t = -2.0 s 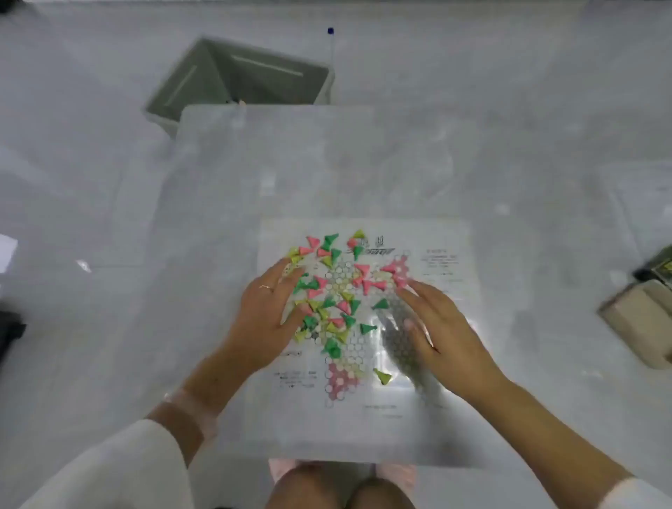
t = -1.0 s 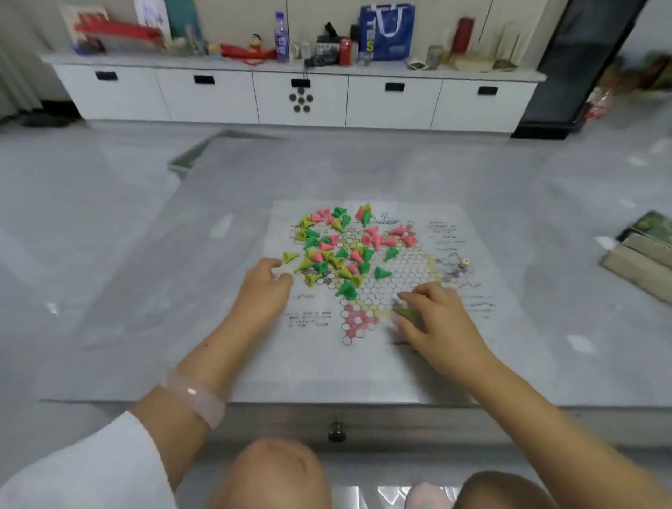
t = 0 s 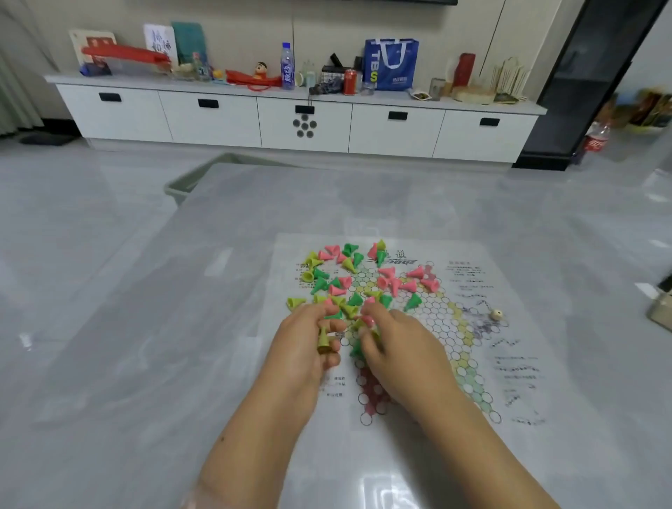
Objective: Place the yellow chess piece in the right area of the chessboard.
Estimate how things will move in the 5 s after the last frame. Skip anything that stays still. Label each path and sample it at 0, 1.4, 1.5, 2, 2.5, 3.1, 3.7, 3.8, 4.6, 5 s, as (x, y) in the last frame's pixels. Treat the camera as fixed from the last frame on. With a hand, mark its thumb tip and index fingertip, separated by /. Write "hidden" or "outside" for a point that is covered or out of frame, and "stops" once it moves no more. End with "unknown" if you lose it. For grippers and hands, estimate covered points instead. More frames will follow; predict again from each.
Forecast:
yellow cone chess piece: hidden (335, 322) (332, 316) (483, 299) (531, 303) (522, 308) (506, 317) stops
yellow cone chess piece: hidden hidden hidden (358, 342) (403, 328) (427, 343) (421, 349) (419, 348) hidden hidden
yellow cone chess piece: (323, 341) (323, 352) (323, 348) (345, 343) (388, 332) (414, 349) (407, 352) (404, 351) hidden hidden
left hand: (332, 312)/(343, 305) (331, 326)/(347, 321) (334, 324)/(352, 317) (357, 317)/(370, 306) (400, 311)/(407, 290) (429, 334)/(446, 316) (421, 339)/(439, 319) (418, 338)/(432, 314) (324, 281)/(329, 284) (345, 288)/(353, 309)
right hand: (360, 316)/(357, 299) (324, 318)/(305, 294) (326, 315)/(313, 296) (486, 302)/(475, 305) (533, 305)/(526, 301) (520, 309)/(518, 310) (504, 315)/(502, 316) (501, 316)/(500, 313) (362, 317)/(352, 302) (347, 312)/(346, 307)

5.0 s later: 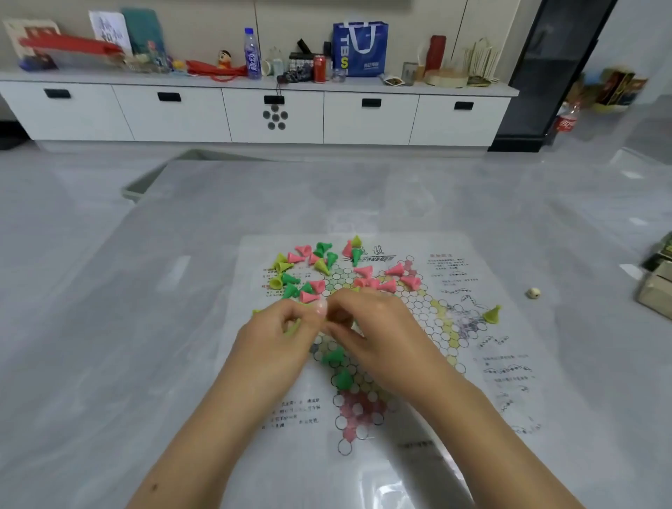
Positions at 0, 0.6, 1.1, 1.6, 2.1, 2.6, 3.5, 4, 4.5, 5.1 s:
yellow cone chess piece: hidden (316, 305) (483, 279) (495, 319) (475, 305) stops
yellow cone chess piece: hidden hidden (346, 311) (386, 312) (372, 302) (374, 306) (483, 298) (489, 327) (485, 323) hidden
yellow cone chess piece: hidden hidden hidden hidden (342, 347) (345, 349) hidden hidden hidden (257, 315)
left hand: (313, 297)/(323, 321) (310, 285)/(331, 325) (351, 320)/(348, 301) (381, 320)/(385, 300) (368, 306)/(372, 293) (371, 312)/(374, 297) (402, 328)/(406, 325) (389, 330)/(397, 324) (389, 328)/(398, 319) (257, 284)/(266, 275)
right hand: (318, 324)/(316, 318) (309, 305)/(306, 297) (476, 276)/(481, 272) (496, 316)/(496, 315) (474, 303)/(472, 300) (477, 310)/(475, 297) (476, 298)/(479, 299) (492, 323)/(493, 325) (486, 319)/(486, 318) (386, 312)/(373, 298)

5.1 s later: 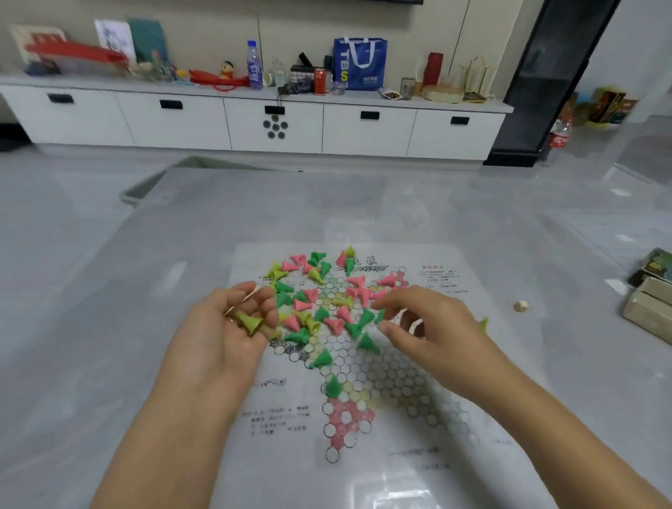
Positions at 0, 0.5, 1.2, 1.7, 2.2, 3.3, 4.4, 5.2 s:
yellow cone chess piece: hidden (253, 323) (253, 323) (253, 323) (255, 324) (522, 279) (447, 314) hidden
yellow cone chess piece: hidden hidden hidden hidden hidden (338, 314) (353, 329) (369, 338)
yellow cone chess piece: (249, 322) (196, 308) (200, 311) (209, 313) (186, 323) (324, 336) (333, 354) (352, 362)
left hand: (250, 292)/(259, 283) (195, 275)/(205, 259) (199, 279)/(206, 264) (204, 288)/(214, 270) (180, 298)/(187, 277) (341, 317)/(350, 299) (354, 329)/(365, 315) (371, 319)/(378, 317)
right hand: (375, 322)/(362, 308) (301, 318)/(266, 304) (297, 305)/(285, 307) (248, 271)/(222, 262) (258, 324)/(242, 322) (524, 277)/(524, 273) (449, 306)/(446, 302) (397, 320)/(388, 309)

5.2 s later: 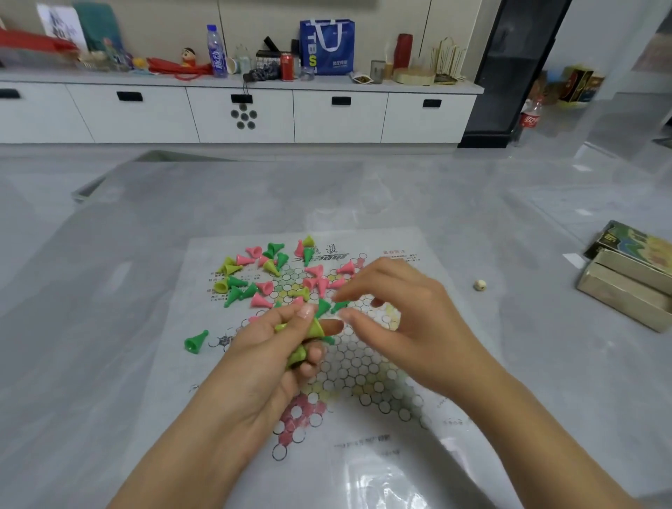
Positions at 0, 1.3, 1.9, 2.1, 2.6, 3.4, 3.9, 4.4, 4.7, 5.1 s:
yellow cone chess piece: (313, 330) (330, 338) (411, 309) stops
yellow cone chess piece: hidden (292, 340) (294, 346) (292, 345) (291, 343) (311, 348) (336, 340) (341, 336) (343, 343) (358, 342)
yellow cone chess piece: (297, 355) (305, 368) (298, 365) (297, 363) (296, 363) (308, 362) (310, 380) hidden hidden hidden
left hand: (316, 309)/(325, 307) (326, 330)/(337, 325) (304, 328)/(330, 324) (301, 333)/(331, 320) (299, 328)/(328, 317) (321, 326)/(347, 325) (334, 325)/(346, 340) (337, 333)/(343, 340) (348, 342)/(350, 338) (345, 343)/(350, 335)
right hand: (337, 309)/(329, 298) (328, 335)/(323, 330) (415, 299)/(413, 297) (412, 303)/(411, 301) (416, 300)/(414, 292) (318, 358)/(318, 350) (338, 332)/(335, 331) (349, 311)/(341, 309) (342, 342)/(342, 341) (360, 337)/(358, 338)

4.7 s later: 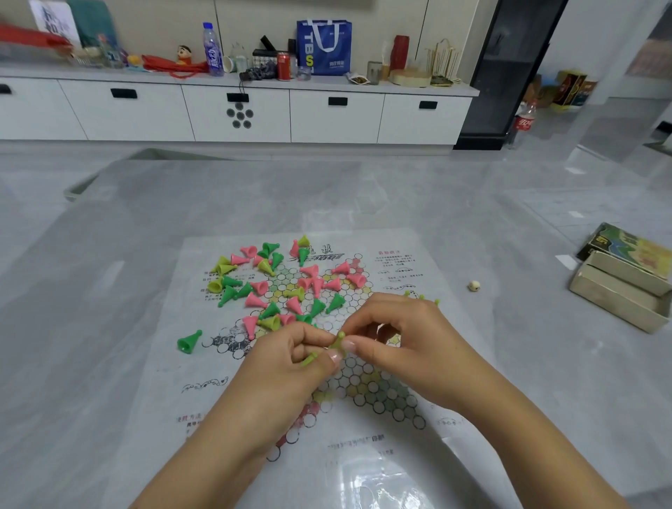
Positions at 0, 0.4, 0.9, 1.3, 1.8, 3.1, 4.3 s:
yellow cone chess piece: (338, 343) (352, 343) (414, 320) (412, 326) stops
yellow cone chess piece: hidden hidden hidden hidden hidden (214, 302) (420, 262)
yellow cone chess piece: hidden hidden hidden hidden hidden (222, 343) (246, 351)
yellow cone chess piece: hidden hidden (303, 362) (302, 362) (302, 361) (208, 332) (234, 341)
left hand: (342, 342)/(344, 338) (340, 343)/(344, 335) (305, 329)/(330, 331) (304, 329)/(329, 330) (304, 328)/(329, 330) (207, 303)/(228, 290) (252, 322)/(266, 295)
right hand: (337, 342)/(336, 341) (354, 338)/(352, 338) (415, 314)/(415, 310) (413, 321)/(414, 318) (425, 304)/(421, 300) (212, 310)/(195, 296) (416, 259)/(416, 258)

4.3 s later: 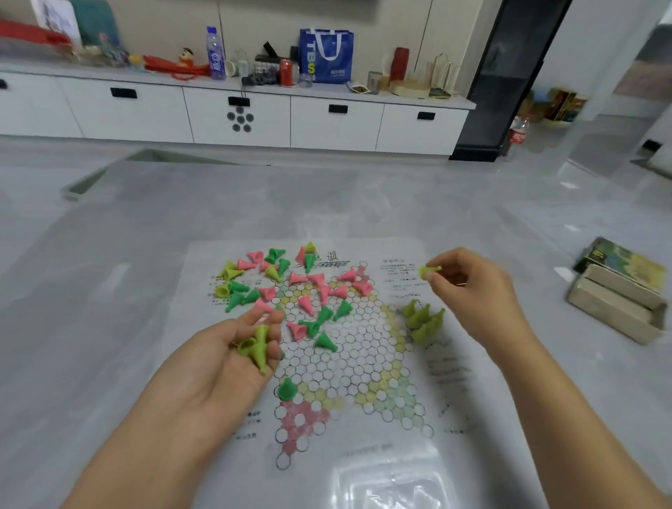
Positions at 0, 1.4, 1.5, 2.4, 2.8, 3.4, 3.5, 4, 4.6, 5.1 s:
yellow cone chess piece: (428, 272) (403, 301) (400, 304) hidden hidden hidden hidden hidden hidden hidden
yellow cone chess piece: (260, 336) (308, 344) (306, 345) (397, 307) (394, 311) (394, 311) (397, 316) stops
yellow cone chess piece: (258, 358) (304, 360) (308, 362) (298, 343) (293, 338) (292, 338) (292, 338) (319, 343) (352, 327) (411, 321)
yellow cone chess piece: (247, 347) (290, 351) (293, 350) (283, 360) (275, 358) (275, 359) (275, 357) (296, 369) (303, 373) (312, 349)
left hand: (265, 329)/(279, 302) (293, 327)/(321, 313) (296, 325)/(327, 311) (306, 344)/(314, 320) (299, 331)/(306, 319) (301, 334)/(305, 317) (301, 334)/(305, 318) (325, 330)/(333, 339) (324, 338)/(328, 341) (322, 349)/(335, 329)
right hand: (425, 269)/(425, 268) (323, 313)/(310, 310) (307, 329)/(295, 321) (402, 300)/(400, 296) (398, 301)/(396, 301) (394, 302)/(392, 300) (399, 299)/(398, 294) (342, 335)/(335, 323) (349, 325)/(346, 325) (413, 310)/(407, 312)

